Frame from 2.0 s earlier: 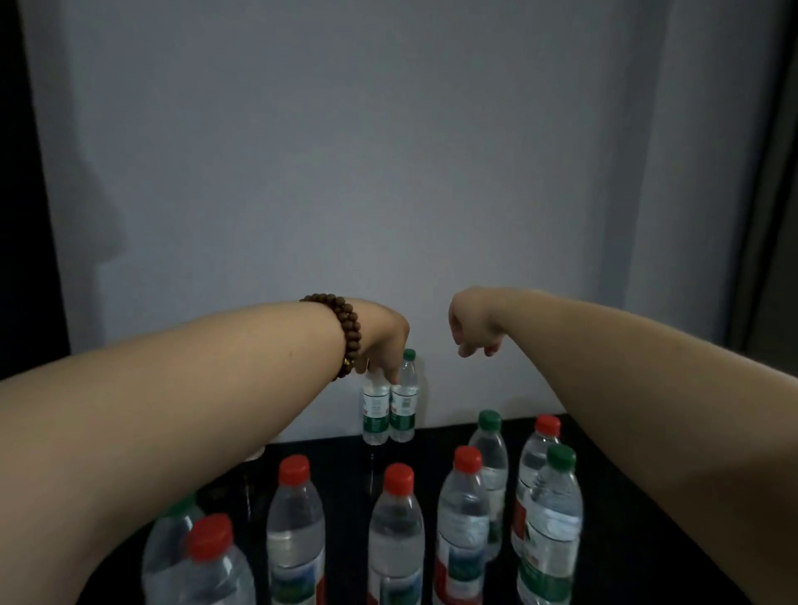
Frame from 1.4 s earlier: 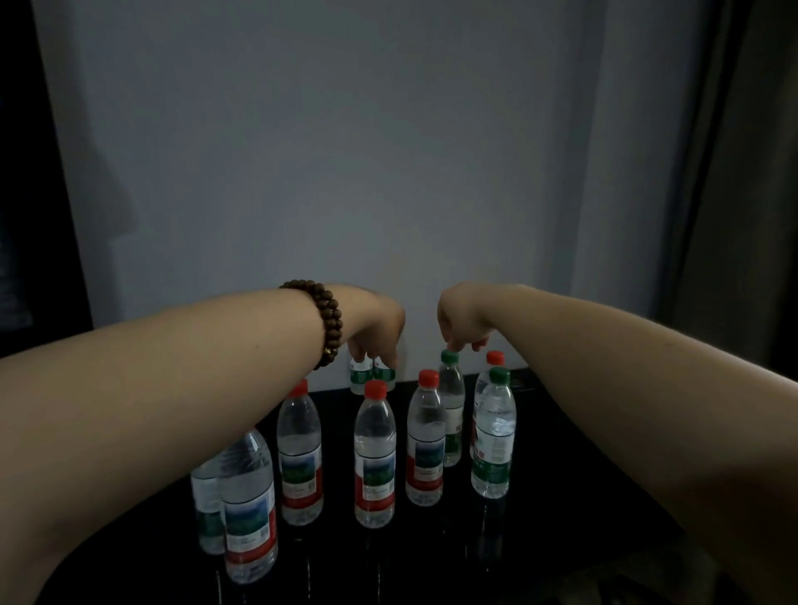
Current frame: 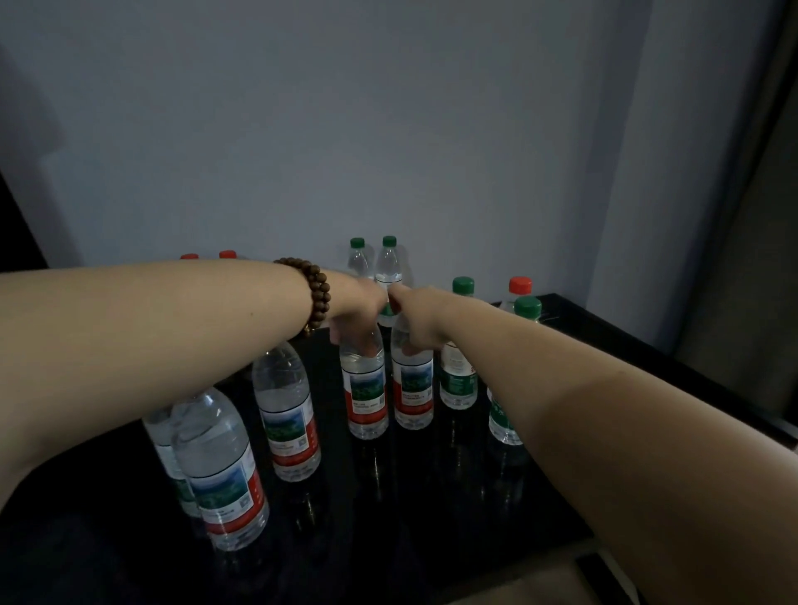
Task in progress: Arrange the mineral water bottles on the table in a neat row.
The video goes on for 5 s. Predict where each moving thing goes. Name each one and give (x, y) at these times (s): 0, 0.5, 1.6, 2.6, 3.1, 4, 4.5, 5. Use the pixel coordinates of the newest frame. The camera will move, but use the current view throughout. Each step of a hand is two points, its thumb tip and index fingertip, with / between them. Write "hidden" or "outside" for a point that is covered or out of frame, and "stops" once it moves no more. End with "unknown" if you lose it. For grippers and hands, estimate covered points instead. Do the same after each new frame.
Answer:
red-capped water bottle: (363, 374) (340, 353) (302, 315) (300, 295) (300, 291) (290, 282) stops
red-capped water bottle: (413, 368) (390, 348) (335, 308) (326, 292) (328, 291) (324, 276) stops
left hand: (367, 349)/(366, 325) (347, 329)/(334, 314) (307, 294)/(300, 265) (300, 297)/(304, 257) (303, 296)/(307, 252) (283, 298)/(287, 273) (185, 321)/(182, 319) (125, 392)/(164, 333)
right hand: (407, 353)/(391, 305) (382, 332)/(370, 290) (330, 293)/(322, 265) (324, 284)/(315, 258) (328, 277)/(314, 253) (336, 246)/(323, 237) (313, 274)/(310, 278) (276, 365)/(247, 304)

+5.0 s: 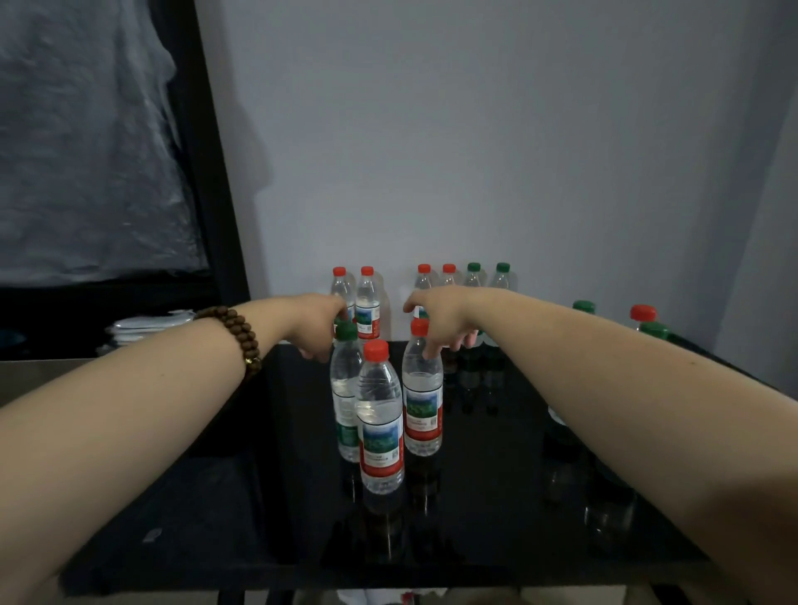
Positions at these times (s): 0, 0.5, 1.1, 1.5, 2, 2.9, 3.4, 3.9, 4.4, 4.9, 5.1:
red-capped water bottle: (423, 390) (421, 387) (409, 356) (396, 328) (389, 311) (384, 298) (395, 283) stops
green-capped water bottle: (347, 393) (349, 390) (350, 362) (355, 345) (362, 327) (365, 324) (390, 340) (446, 348) (464, 349) (479, 344) (491, 340)
red-capped water bottle: (379, 418) (379, 418) (379, 418) (379, 418) (379, 418) (379, 418) (379, 418) (379, 418) (385, 408) (393, 368) (397, 364)
left hand: (321, 358)/(344, 321) (371, 374)/(357, 331) (366, 343)/(351, 317) (368, 325)/(356, 303) (371, 310)/(361, 289) (375, 307)/(360, 286) (399, 334)/(396, 319) (421, 362)/(404, 365) (393, 375)/(401, 372) (403, 342)/(403, 330) (406, 348)/(404, 321)
right hand: (429, 353)/(406, 305) (430, 390)/(398, 340) (423, 358)/(394, 318) (414, 335)/(388, 301) (406, 314)/(385, 286) (411, 306)/(388, 282) (378, 348)/(390, 315) (435, 346)/(451, 327) (447, 333)/(457, 279) (479, 335)/(473, 303) (483, 329)/(482, 304)

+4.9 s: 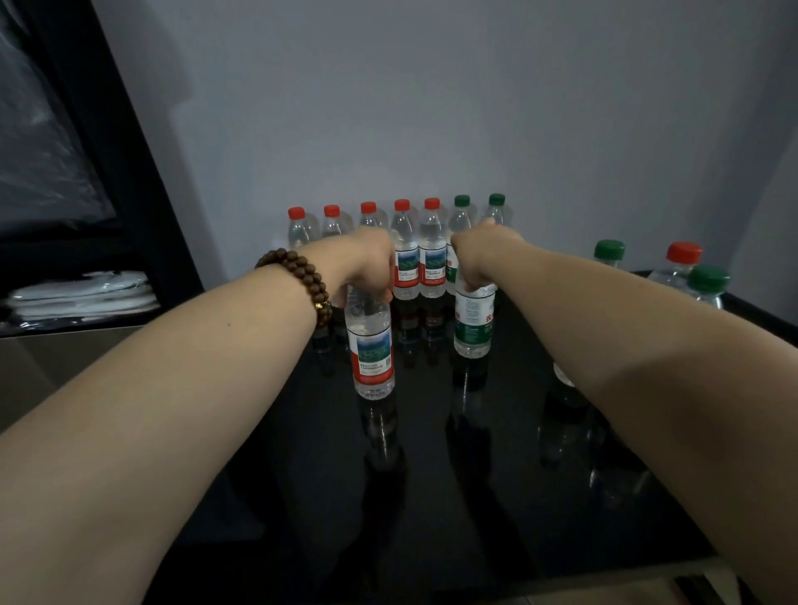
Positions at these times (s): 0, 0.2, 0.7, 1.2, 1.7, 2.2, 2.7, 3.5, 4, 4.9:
green-capped water bottle: (474, 297) (486, 290) (501, 270) (512, 258) (519, 250) (514, 245) (517, 233) stops
red-capped water bottle: (370, 334) (375, 328) (400, 303) (418, 287) (424, 281) (426, 278) (423, 276) (353, 324) (380, 354) (371, 333)
red-capped water bottle: (676, 264) (676, 264) (676, 264) (676, 264) (676, 264) (676, 264) (676, 264) (676, 264) (676, 264) (637, 308)
left hand: (381, 304)/(380, 288) (385, 310)/(381, 275) (411, 281)/(406, 252) (427, 264)/(420, 239) (431, 256)/(426, 229) (432, 252)/(427, 225) (438, 252)/(427, 222) (359, 309)/(357, 278) (400, 340)/(395, 299) (386, 314)/(376, 285)
right hand: (474, 287)/(465, 247) (478, 278)/(476, 247) (502, 250)/(498, 225) (513, 240)/(513, 216) (521, 234)/(524, 203) (525, 233)/(519, 201) (522, 215)/(516, 186) (403, 340)/(407, 335) (559, 248)/(556, 245) (654, 263)/(652, 258)

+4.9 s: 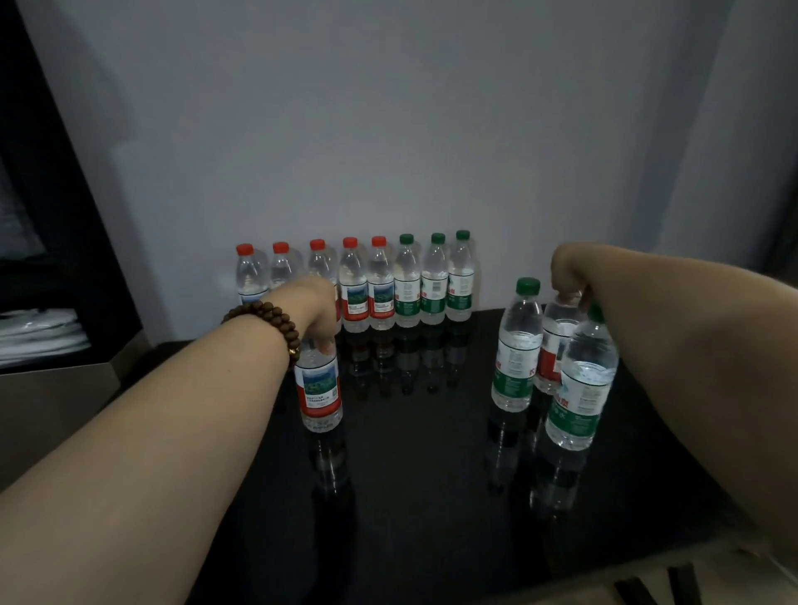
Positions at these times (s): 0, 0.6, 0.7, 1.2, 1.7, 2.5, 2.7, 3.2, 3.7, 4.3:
red-capped water bottle: (318, 368) (311, 344) (311, 342) (310, 333) (311, 329) (267, 339) (230, 340) (177, 319) (182, 300) (184, 296)
red-capped water bottle: (557, 337) (482, 310) (467, 308) (381, 321) (356, 327) (310, 336) (279, 337) (215, 324) (213, 308) (198, 294)
left hand: (329, 349)/(320, 321) (320, 328)/(315, 295) (320, 326)/(315, 292) (330, 325)/(299, 287) (341, 373)/(301, 358) (294, 388)/(267, 371) (260, 387)/(235, 371) (207, 363)/(182, 351) (208, 342)/(188, 329) (204, 336)/(189, 331)
right hand: (568, 298)/(567, 292) (497, 278)/(485, 275) (478, 278)/(467, 275) (386, 283)/(376, 283) (368, 287)/(345, 272) (295, 293)/(312, 272) (265, 291)/(285, 270) (202, 281)/(221, 265) (206, 270)/(211, 252) (203, 348)/(183, 321)

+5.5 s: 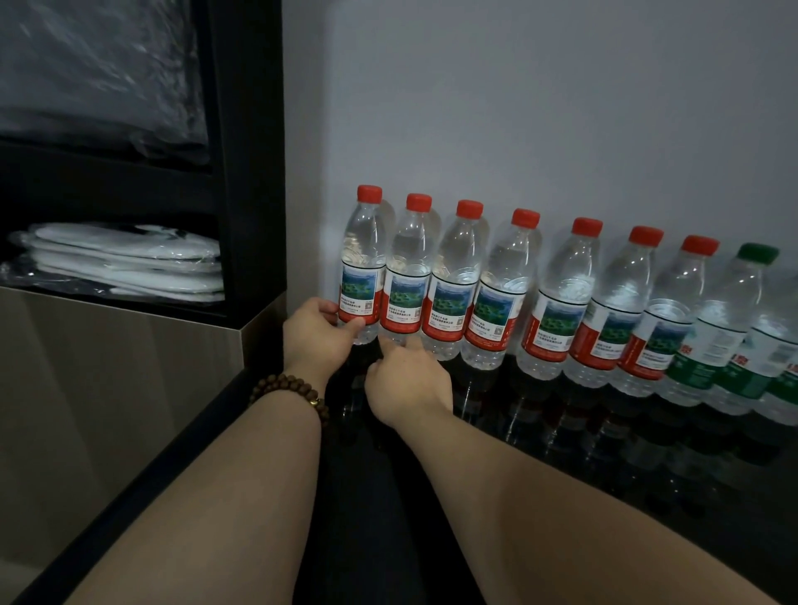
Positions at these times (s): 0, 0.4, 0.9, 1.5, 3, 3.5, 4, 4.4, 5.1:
left hand: (361, 321)/(339, 313) (364, 345)/(337, 324) (478, 486)/(466, 466) outside outside outside outside outside outside
right hand: (377, 362)/(382, 344) (392, 379)/(388, 347) (589, 564)/(565, 485) unknown

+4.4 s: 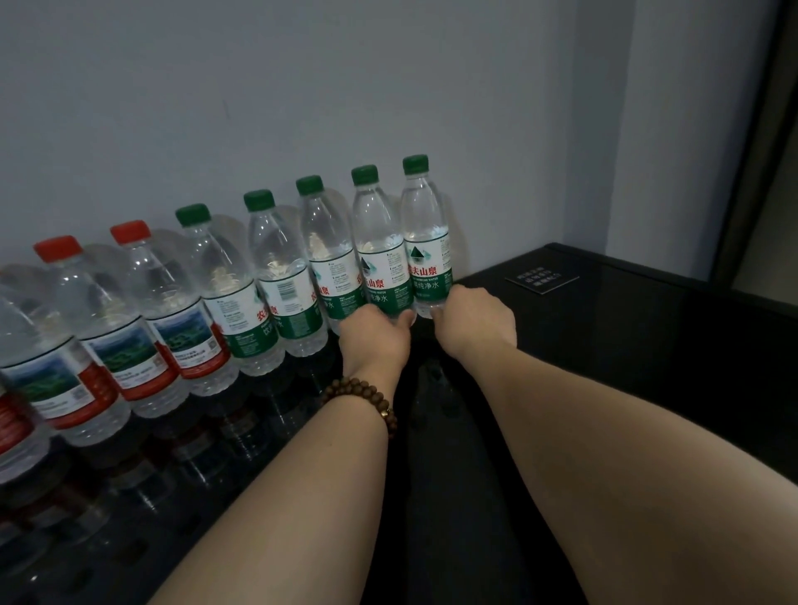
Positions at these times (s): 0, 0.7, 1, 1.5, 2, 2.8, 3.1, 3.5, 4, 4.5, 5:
left hand: (409, 308)/(394, 325) (382, 314)/(386, 326) (379, 327)/(386, 329) (381, 321)/(387, 327) (388, 310)/(387, 321) (148, 500)/(131, 543) outside outside outside outside outside
right hand: (446, 312)/(454, 310) (447, 311)/(447, 307) (445, 309)/(442, 306) (436, 297)/(443, 315) (413, 291)/(425, 308) (227, 481)/(230, 431) outside outside outside outside outside

